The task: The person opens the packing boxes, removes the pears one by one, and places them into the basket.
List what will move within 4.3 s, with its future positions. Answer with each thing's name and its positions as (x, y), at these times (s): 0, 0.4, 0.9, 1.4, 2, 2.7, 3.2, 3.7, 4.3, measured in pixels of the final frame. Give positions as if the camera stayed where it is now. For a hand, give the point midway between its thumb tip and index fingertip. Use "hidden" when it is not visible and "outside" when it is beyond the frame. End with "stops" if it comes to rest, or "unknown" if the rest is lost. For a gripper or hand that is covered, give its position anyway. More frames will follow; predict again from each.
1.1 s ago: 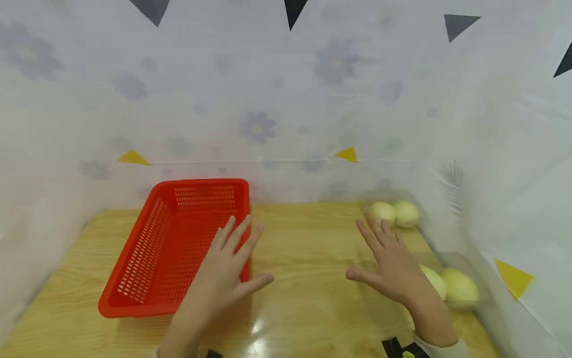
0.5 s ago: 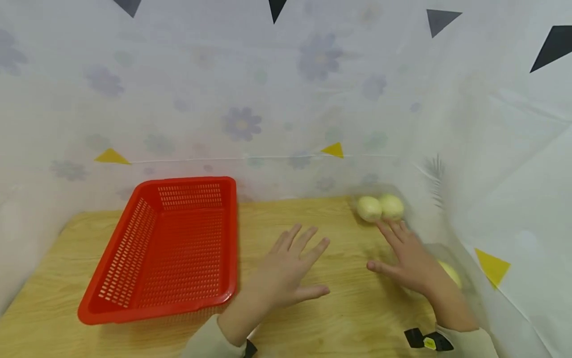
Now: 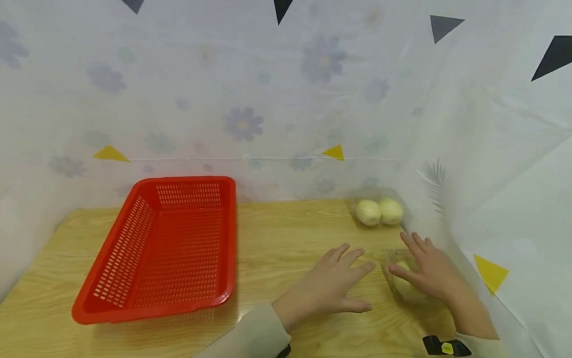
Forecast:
clear plastic clamshell box with two pears: (424, 278) (424, 278) (424, 278) (420, 278) (396, 271) (369, 266) (351, 265) (332, 263) (318, 265)
left hand: (377, 286) (402, 291) (416, 301) (417, 300) (392, 292) (371, 283) (349, 280) (327, 281) (306, 285)
right hand: (399, 250) (414, 254) (417, 256) (418, 255) (393, 250) (366, 247) (345, 243) (326, 243) (312, 250)

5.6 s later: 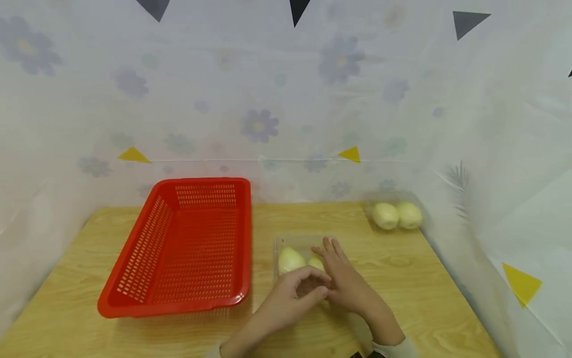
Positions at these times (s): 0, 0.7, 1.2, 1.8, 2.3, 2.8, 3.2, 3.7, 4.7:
left hand: (331, 287) (328, 294) (327, 290) (332, 288) (339, 288) stops
right hand: (315, 267) (320, 270) (320, 270) (323, 270) (327, 271) (344, 246) (344, 249) (342, 253) (342, 253)

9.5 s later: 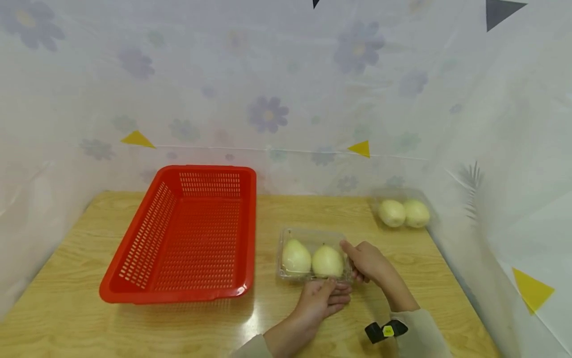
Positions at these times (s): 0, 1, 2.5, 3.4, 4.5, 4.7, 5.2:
left hand: (345, 284) (344, 283) (322, 278) (318, 278) stops
right hand: (349, 258) (349, 265) (350, 261) (310, 255) (309, 259) stops

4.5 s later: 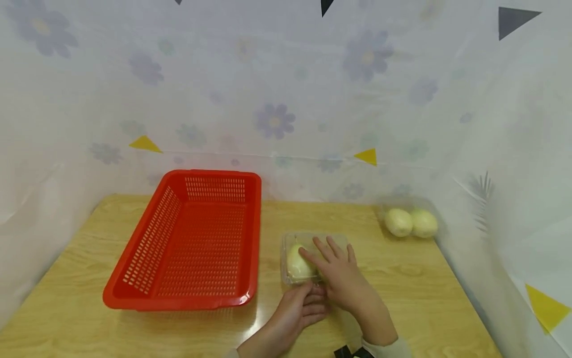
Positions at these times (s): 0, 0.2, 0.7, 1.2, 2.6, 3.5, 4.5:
right hand: (313, 268) (312, 268) (311, 270) (321, 265) (327, 251) (339, 245) (359, 232)

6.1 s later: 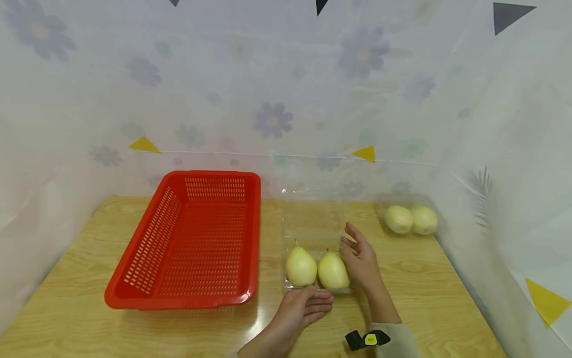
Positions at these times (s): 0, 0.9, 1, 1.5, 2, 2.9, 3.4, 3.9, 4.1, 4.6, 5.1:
clear plastic clamshell box with two pears: (317, 260) (317, 259) (317, 259) (315, 259) (304, 257) (292, 252) stops
left hand: (326, 293) (327, 293) (327, 294) (327, 293) (313, 289) (319, 282) (293, 247) (297, 258) (295, 262) stops
right hand: (346, 235) (343, 238) (342, 238) (341, 239) (330, 237) (317, 231) (317, 252) unknown

